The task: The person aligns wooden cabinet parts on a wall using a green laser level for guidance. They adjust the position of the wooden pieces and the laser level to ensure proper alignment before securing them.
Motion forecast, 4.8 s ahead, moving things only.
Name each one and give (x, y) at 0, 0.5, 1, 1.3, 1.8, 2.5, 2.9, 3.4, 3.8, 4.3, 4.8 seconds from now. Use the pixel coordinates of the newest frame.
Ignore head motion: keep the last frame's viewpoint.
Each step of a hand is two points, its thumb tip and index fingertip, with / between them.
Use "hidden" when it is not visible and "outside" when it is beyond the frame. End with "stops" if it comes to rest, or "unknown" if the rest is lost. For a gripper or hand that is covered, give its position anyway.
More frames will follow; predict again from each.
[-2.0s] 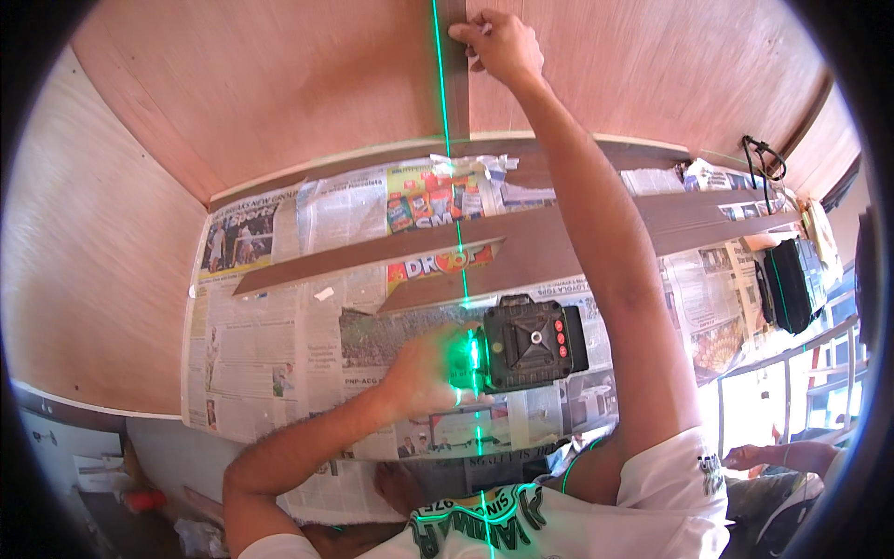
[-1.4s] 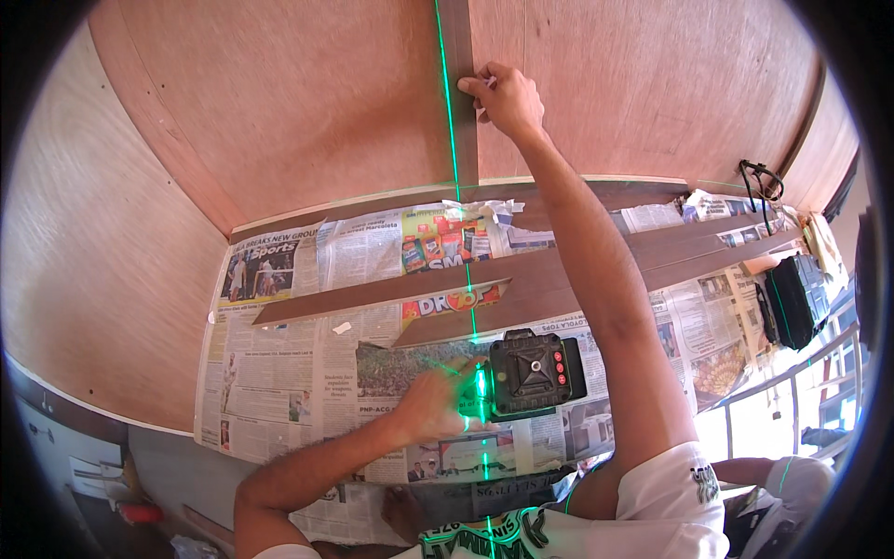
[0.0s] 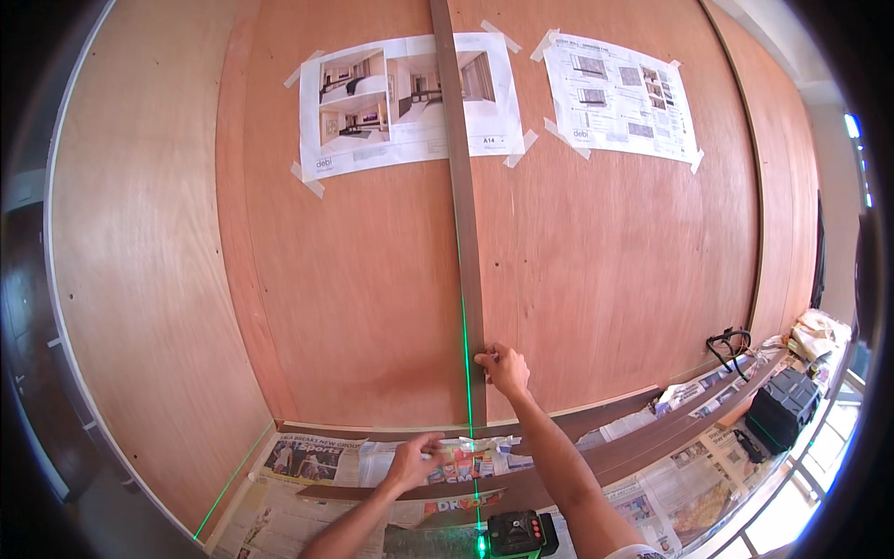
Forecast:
long dark brown wooden strip: (461, 182) (460, 179) (461, 182) (468, 235) (471, 297) (467, 235) stops
left hand: (447, 458)/(442, 441) (471, 394)/(460, 366) (471, 399)/(463, 368) (463, 397)/(464, 363) (465, 401)/(463, 367) stops

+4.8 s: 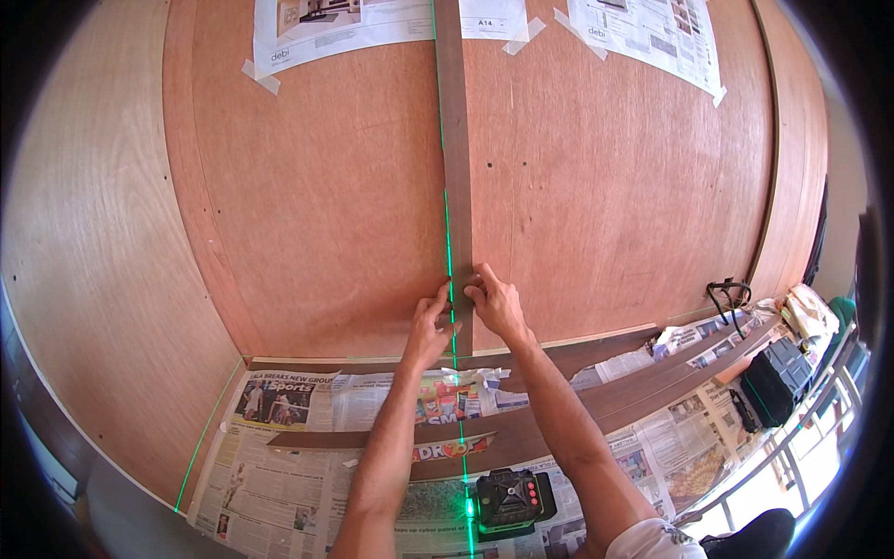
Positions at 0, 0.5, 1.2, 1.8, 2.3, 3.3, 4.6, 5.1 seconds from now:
long dark brown wooden strip: (455, 140) (456, 145) (459, 202) (459, 218) (460, 232) (460, 249) (452, 109) (450, 74)
left hand: (458, 326)/(448, 283) (454, 326)/(447, 283) (436, 315)/(437, 292) (448, 322)/(446, 301) (449, 322)/(448, 288) (444, 366)/(446, 351) (435, 330)/(463, 298) (438, 330)/(463, 295)
right hand: (470, 287)/(475, 271) (470, 286)/(475, 270) (470, 286)/(477, 273) (469, 286)/(476, 287) (469, 285)/(474, 292) (469, 283)/(474, 292) (482, 304)/(490, 311) (503, 311)/(510, 313)

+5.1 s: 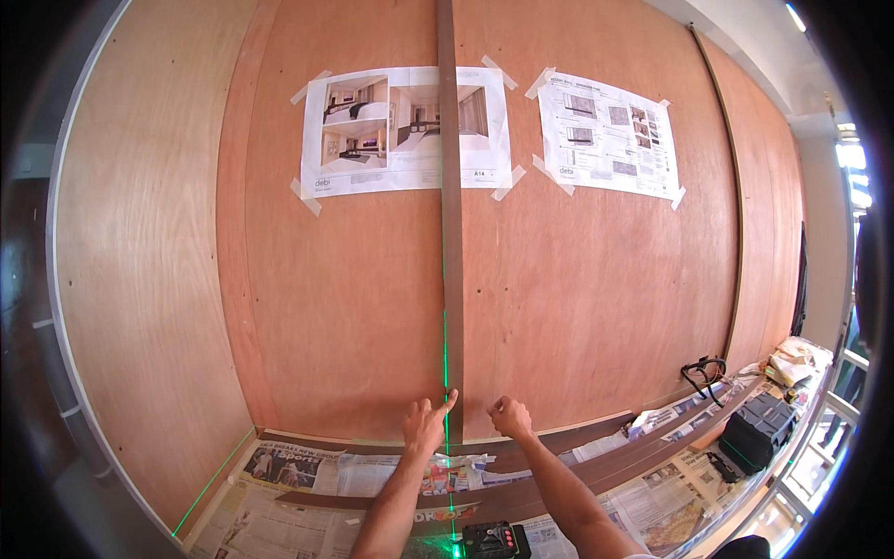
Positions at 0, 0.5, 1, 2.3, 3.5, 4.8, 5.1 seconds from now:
long dark brown wooden strip: (453, 210) (452, 210) (453, 238) (449, 389) (453, 400) (441, 349) (442, 335)
right hand: (491, 408)/(497, 409) (487, 411)/(494, 410) (471, 403)/(476, 399) (488, 426)/(484, 424) outside/(525, 545) (512, 331)/(505, 332) (478, 371)/(477, 372)

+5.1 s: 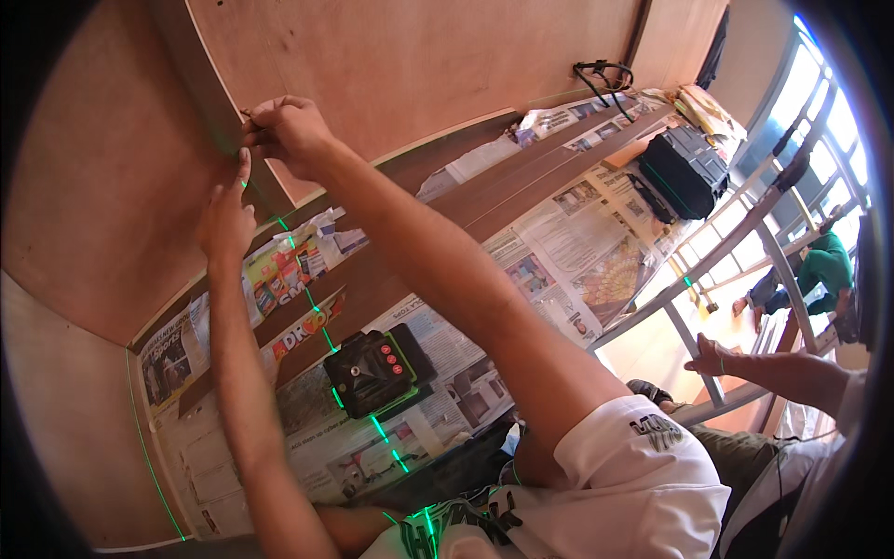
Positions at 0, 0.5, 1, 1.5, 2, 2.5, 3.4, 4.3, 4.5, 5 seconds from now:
long dark brown wooden strip: (207, 91) (230, 127) (246, 130) (249, 125) (242, 139) (202, 94) (255, 149) (266, 158) (264, 147) (233, 64)
left hand: (244, 211)/(246, 153) (247, 208)/(249, 152) (246, 204)/(254, 151) (262, 223)/(255, 193) (263, 229)/(260, 213) (255, 234)/(255, 218) (267, 231)/(262, 220) (275, 223)/(271, 224) stops
right hand: (257, 110)/(257, 110) (260, 149)/(273, 140) (265, 162)/(280, 155) (267, 163)/(284, 156) (270, 166)/(271, 155) (260, 173)/(268, 167) (263, 166)/(268, 155) (264, 165)/(283, 157) (265, 162)/(284, 157) (271, 165)/(291, 160)

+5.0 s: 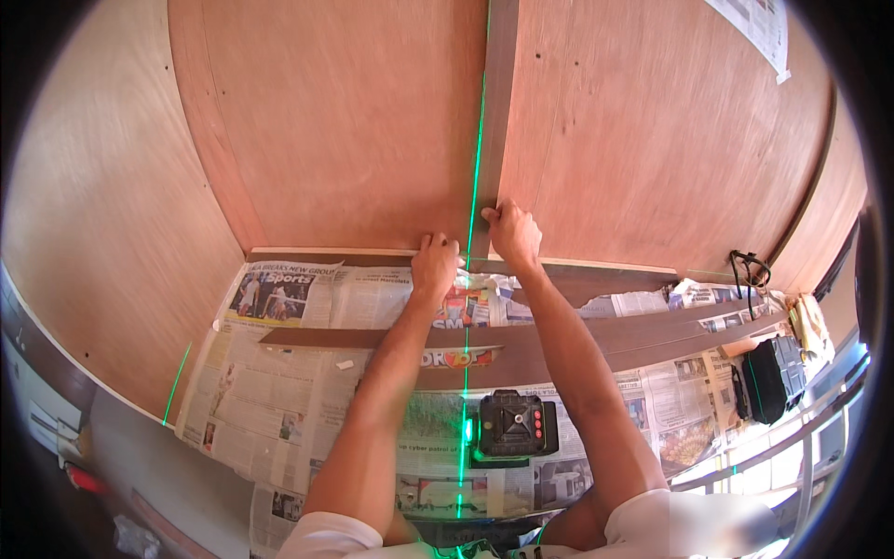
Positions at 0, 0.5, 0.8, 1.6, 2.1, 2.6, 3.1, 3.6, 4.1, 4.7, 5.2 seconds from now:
long dark brown wooden strip: (496, 105) (492, 59) (494, 38) (493, 43) (493, 50) (493, 49) (493, 51) (494, 52) (497, 56) (505, 62) (492, 119)
left hand: (458, 261)/(451, 253) (463, 220)/(460, 210) (508, 151)/(477, 118) (505, 145)/(474, 127) (504, 146)/(475, 128) (504, 146)/(474, 127) (504, 146)/(474, 128) (504, 146)/(475, 129) (507, 145)/(479, 124) (513, 149)/(482, 130) (467, 180)/(454, 171)

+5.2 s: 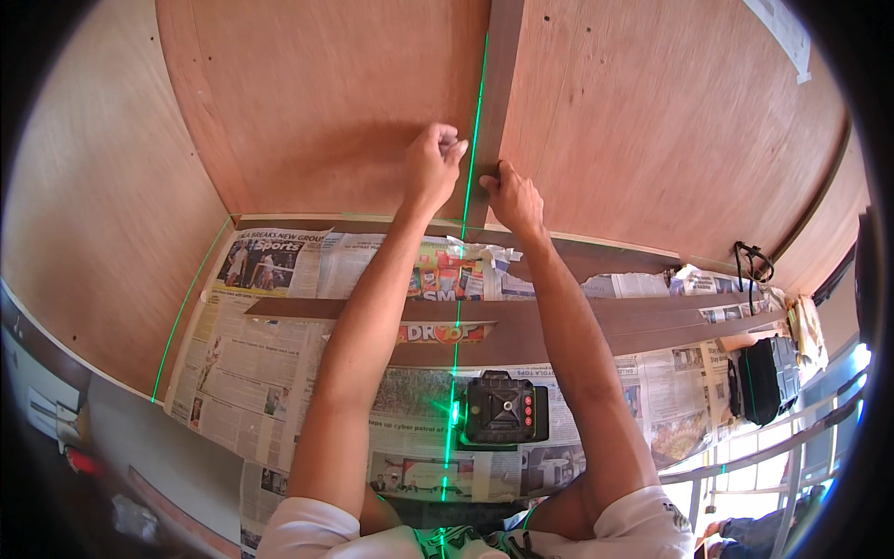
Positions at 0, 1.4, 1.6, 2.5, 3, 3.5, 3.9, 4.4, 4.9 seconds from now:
long dark brown wooden strip: (497, 84) (495, 121) (495, 123) (487, 180) (477, 205) (483, 179) (484, 171) stops
left hand: (467, 145)/(454, 136) (451, 227)/(457, 222) (451, 227)/(457, 221) (487, 188)/(457, 167) stops
right hand: (486, 178)/(500, 177) (487, 177)/(499, 188) (488, 177)/(498, 186) (513, 188)/(521, 196) (567, 388)/(553, 335) (530, 466)/(539, 371) (527, 462)/(541, 379) (529, 457)/(541, 381) unknown

